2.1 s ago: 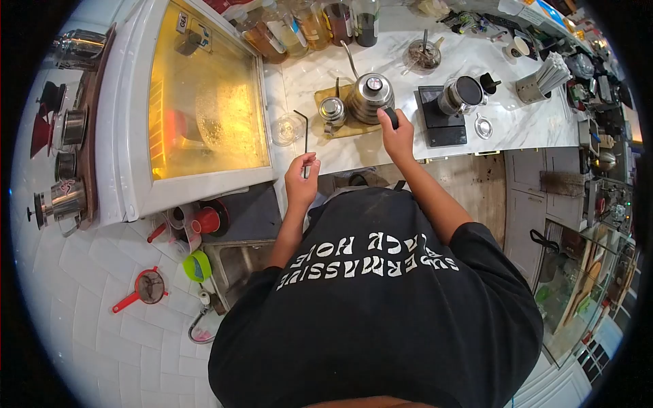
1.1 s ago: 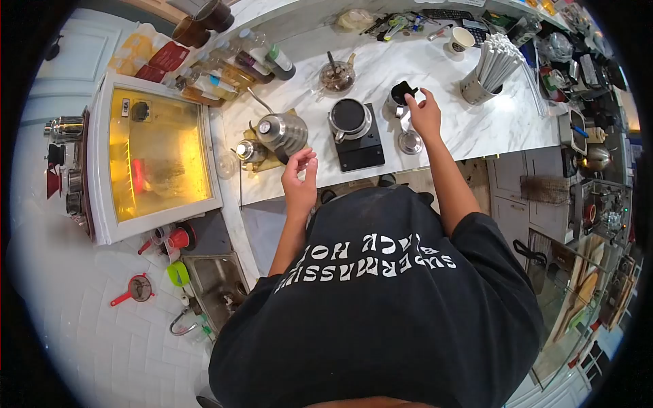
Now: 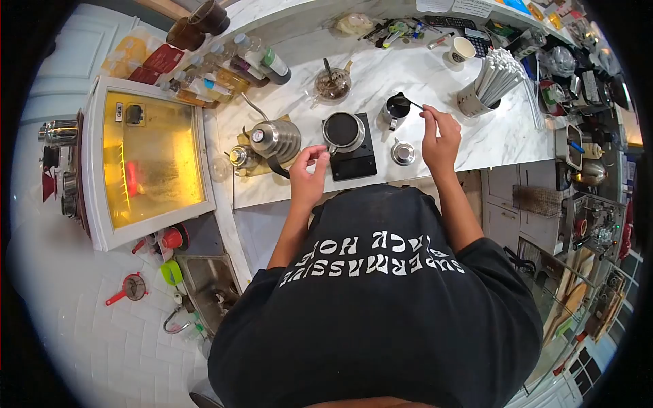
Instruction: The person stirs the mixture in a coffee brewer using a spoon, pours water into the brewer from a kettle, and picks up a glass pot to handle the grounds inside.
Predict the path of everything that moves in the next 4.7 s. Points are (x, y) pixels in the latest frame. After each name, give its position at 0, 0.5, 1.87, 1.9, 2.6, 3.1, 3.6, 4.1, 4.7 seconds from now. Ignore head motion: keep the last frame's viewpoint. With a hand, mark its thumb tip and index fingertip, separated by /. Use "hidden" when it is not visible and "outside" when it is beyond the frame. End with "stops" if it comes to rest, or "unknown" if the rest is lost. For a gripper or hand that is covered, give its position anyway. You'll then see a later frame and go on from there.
small black spoon: (410, 102) (341, 129) (332, 132) (332, 131) (331, 138) stops
right hand: (426, 114)/(424, 107) (369, 140)/(364, 130) (361, 142)/(355, 131) (363, 141)/(357, 130) (364, 149)/(357, 139) stops

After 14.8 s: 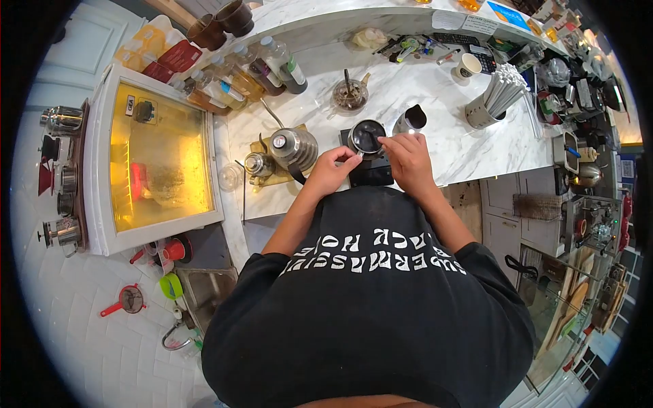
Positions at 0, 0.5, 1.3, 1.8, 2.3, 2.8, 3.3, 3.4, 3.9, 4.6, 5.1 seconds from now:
small black spoon: (373, 138) (374, 138) (377, 140) (376, 142) (375, 141) (375, 141) (376, 138) (376, 136) (378, 133) (384, 132) (384, 129)
right hand: (387, 148)/(383, 140) (389, 149)/(383, 140) (396, 152)/(389, 143) (392, 154)/(386, 144) (391, 154)/(386, 145) (393, 152)/(386, 143) (394, 147)/(387, 140) (393, 144)/(387, 136) (394, 140)/(388, 133) (399, 136)/(392, 129) (397, 135)/(392, 127)

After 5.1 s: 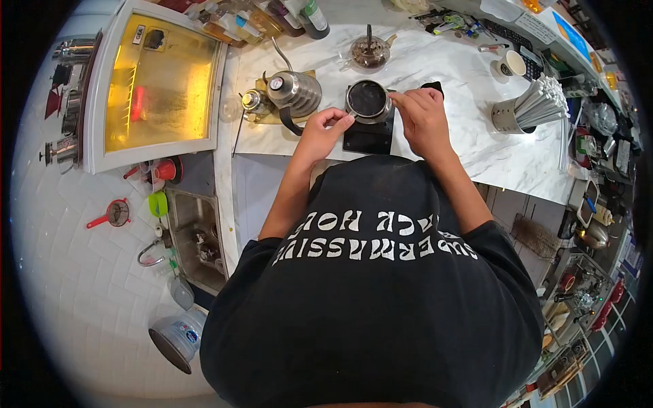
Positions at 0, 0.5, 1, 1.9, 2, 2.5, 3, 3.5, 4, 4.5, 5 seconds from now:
small black spoon: (384, 96) (380, 91) (380, 92) (373, 91) (377, 92) (375, 94) (372, 94) (372, 95) (368, 100) (373, 96) (372, 95)
right hand: (397, 106)/(392, 96) (395, 102)/(389, 94) (394, 101)/(388, 92) (388, 104)/(382, 96) (390, 102)/(384, 94) (389, 105)/(383, 96) (388, 105)/(384, 97) (388, 106)/(383, 97) (382, 112)/(376, 102) (381, 106)/(380, 96) (379, 103)/(377, 95)

